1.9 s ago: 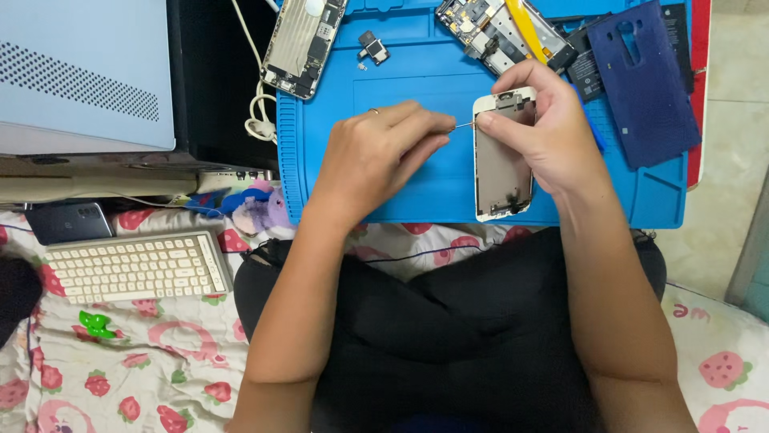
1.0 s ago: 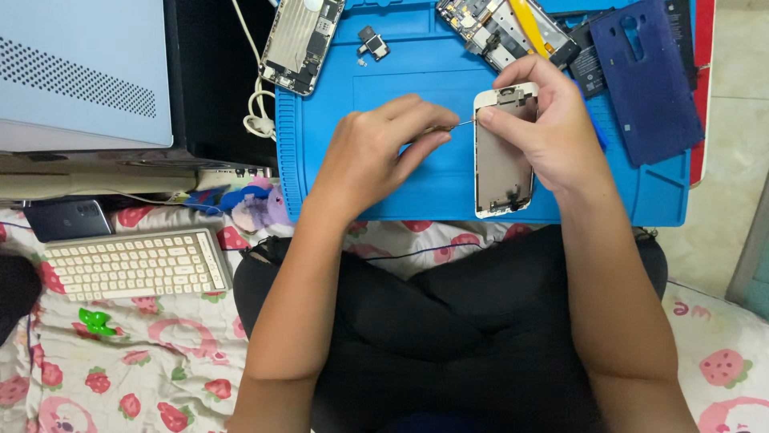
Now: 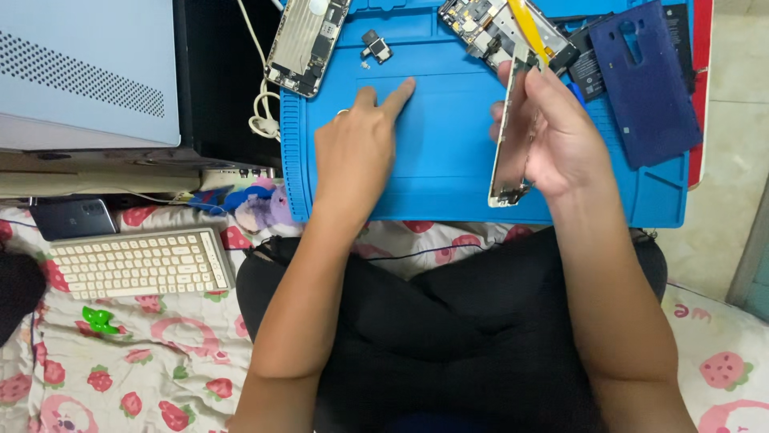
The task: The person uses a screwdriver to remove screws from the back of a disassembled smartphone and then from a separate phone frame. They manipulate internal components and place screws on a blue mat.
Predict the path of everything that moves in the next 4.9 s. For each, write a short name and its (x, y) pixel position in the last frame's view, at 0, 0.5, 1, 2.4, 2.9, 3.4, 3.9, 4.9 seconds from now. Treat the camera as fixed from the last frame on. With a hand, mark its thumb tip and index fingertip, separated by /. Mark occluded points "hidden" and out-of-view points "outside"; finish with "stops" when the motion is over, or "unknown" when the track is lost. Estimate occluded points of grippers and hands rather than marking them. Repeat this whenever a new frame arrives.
white phone screen assembly with metal backplate: (513, 130) (519, 125) (512, 130) (500, 127) stops
small gold screwdriver: (390, 113) (371, 104) (454, 128) (428, 131) (424, 131) (425, 133) (426, 133) hidden
left hand: (375, 118)/(404, 80) (379, 106)/(379, 71) (460, 130)/(467, 117) (447, 135)/(455, 104) (438, 131)/(450, 113) (437, 136)/(453, 117) (435, 135)/(453, 118) (380, 106)/(391, 81)
right hand: (529, 78)/(513, 64) (527, 83)/(514, 61) (505, 113)/(502, 78) (470, 118)/(492, 70) (468, 118)/(489, 72) (469, 118)/(491, 72) (470, 117)/(493, 63) (473, 116)/(494, 61)

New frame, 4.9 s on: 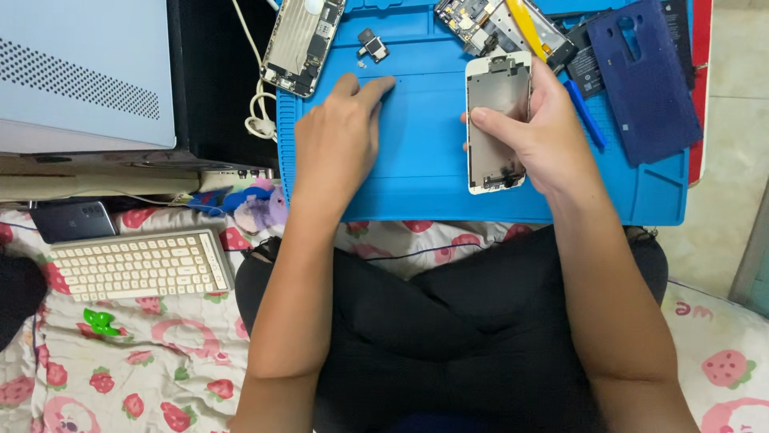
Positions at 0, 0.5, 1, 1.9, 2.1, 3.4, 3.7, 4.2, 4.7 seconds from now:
white phone screen assembly with metal backplate: (497, 123) (501, 119) (501, 118) (509, 106) (508, 106) (500, 101) stops
small gold screwdriver: hidden hidden hidden (450, 132) (449, 132) (427, 133) stops
left hand: (376, 104)/(387, 79) (374, 102)/(388, 79) (370, 109)/(381, 71) (451, 133)/(463, 124) (449, 133)/(463, 123) (439, 135)/(449, 119) stops
right hand: (469, 113)/(491, 57) (480, 105)/(496, 54) (482, 106)/(499, 61) (500, 105)/(497, 52) (495, 107)/(495, 52) (467, 120)/(501, 57) stops

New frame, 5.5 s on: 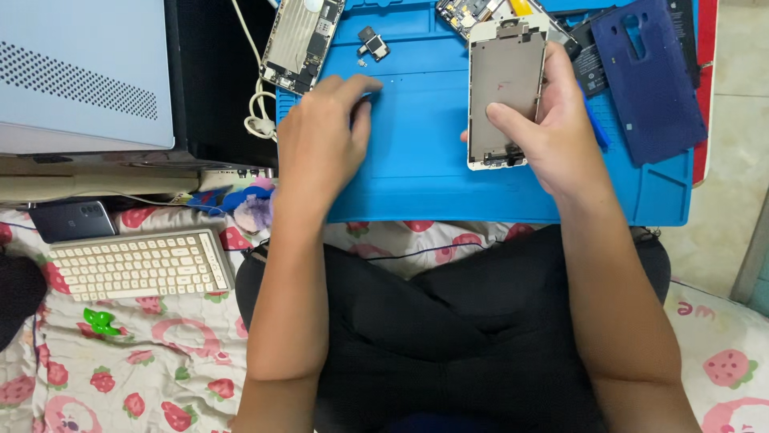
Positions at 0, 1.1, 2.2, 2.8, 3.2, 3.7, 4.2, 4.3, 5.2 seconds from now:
white phone screen assembly with metal backplate: (506, 91) (505, 91) (482, 106) (512, 97) (537, 84) (532, 96) (525, 101) (525, 102) (514, 100)
small gold screwdriver: (358, 103) hidden (352, 92) (384, 124) (410, 130) (444, 128) (456, 129) (457, 129) (446, 131)
left hand: (363, 105)/(376, 87) (367, 107)/(381, 83) (399, 93)/(389, 76) (432, 125)/(422, 130) (454, 133)/(449, 132) (449, 136)/(464, 119) (453, 131)/(467, 123) (452, 130)/(467, 122) (426, 112)/(456, 130)
right hand: (488, 107)/(506, 50) (487, 112)/(505, 56) (480, 119)/(506, 88) (527, 96)/(559, 75) (547, 79)/(552, 51) (522, 101)/(528, 85) (506, 112)/(513, 83) (502, 114)/(509, 74) (479, 117)/(500, 66)

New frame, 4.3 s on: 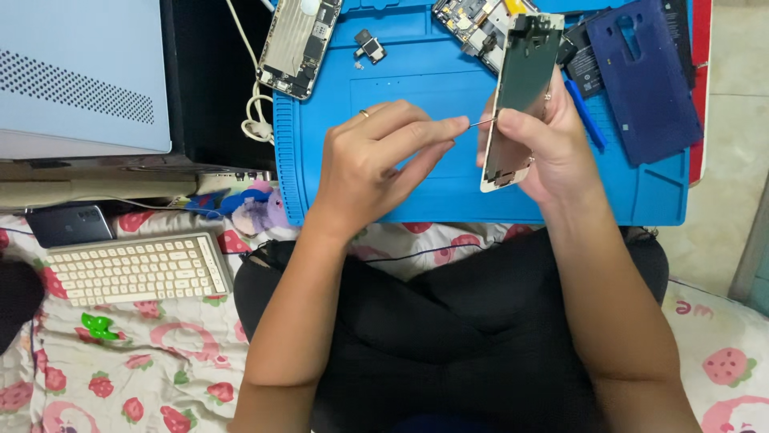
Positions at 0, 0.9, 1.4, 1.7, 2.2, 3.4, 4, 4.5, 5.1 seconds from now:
white phone screen assembly with metal backplate: (521, 102) (511, 101) (507, 104) (504, 105) (505, 106) (511, 98) stops
small gold screwdriver: (454, 130) (443, 132) (423, 136) (420, 137) (429, 137) (334, 96) hidden hidden hidden
left hand: (449, 131)/(464, 123) (423, 114)/(453, 131) (438, 137)/(450, 118) (434, 139)/(449, 116) (427, 132)/(451, 121) (336, 98)/(351, 78) (345, 111)/(357, 87) (341, 113)/(362, 83) (344, 117)/(360, 79)
right hand: (499, 115)/(505, 75) (476, 118)/(496, 67) (471, 122)/(495, 70) (469, 122)/(492, 69) (471, 123)/(494, 69) (479, 111)/(501, 63) (478, 113)/(498, 65) (477, 113)/(498, 63) (483, 107)/(501, 64)

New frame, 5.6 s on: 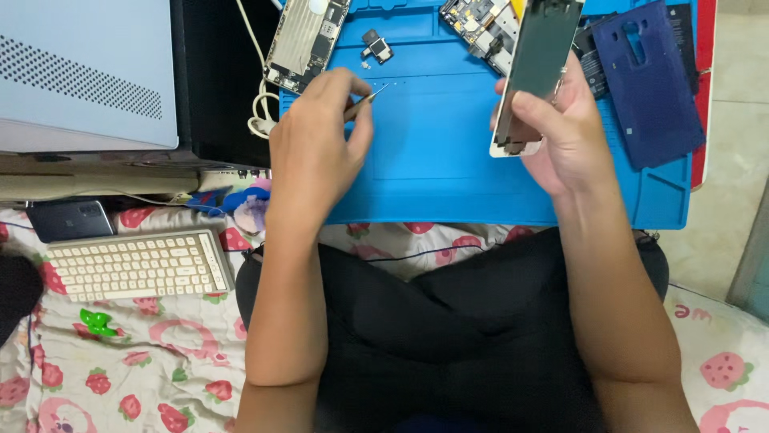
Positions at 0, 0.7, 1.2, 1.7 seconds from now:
white phone screen assembly with metal backplate: (536, 72) (521, 68) (513, 74) (524, 78)
small gold screwdriver: (356, 108) (401, 105) (421, 109) (452, 137)
left hand: (365, 108)/(363, 100) (405, 109)/(413, 95) (423, 114)/(433, 102) (447, 134)/(458, 132)
right hand: (514, 98)/(525, 52) (488, 116)/(509, 57) (482, 122)/(505, 55) (496, 120)/(513, 63)

